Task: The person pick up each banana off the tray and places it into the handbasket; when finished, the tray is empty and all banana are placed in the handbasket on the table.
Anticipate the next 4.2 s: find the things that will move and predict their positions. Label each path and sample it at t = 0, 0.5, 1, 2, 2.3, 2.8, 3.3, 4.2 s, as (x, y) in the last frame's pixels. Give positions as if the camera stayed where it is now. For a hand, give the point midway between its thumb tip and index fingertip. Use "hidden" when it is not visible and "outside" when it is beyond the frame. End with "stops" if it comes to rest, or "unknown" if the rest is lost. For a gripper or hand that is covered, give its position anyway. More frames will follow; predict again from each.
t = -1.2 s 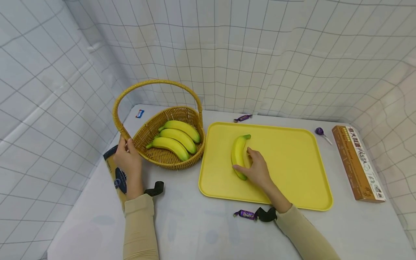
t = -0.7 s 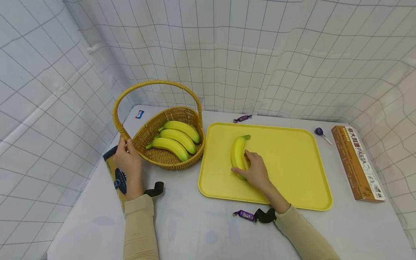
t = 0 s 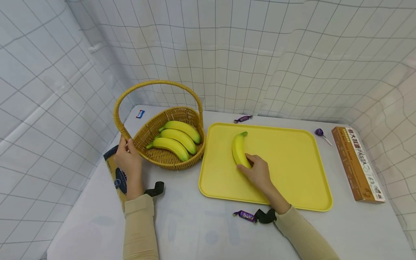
yellow banana: (239, 152) (243, 148) (240, 142) (205, 139) (198, 142) (171, 139) (158, 148) (161, 155)
right hand: (235, 160) (242, 157) (240, 151) (207, 149) (201, 151) (176, 146) (163, 151) (163, 156)

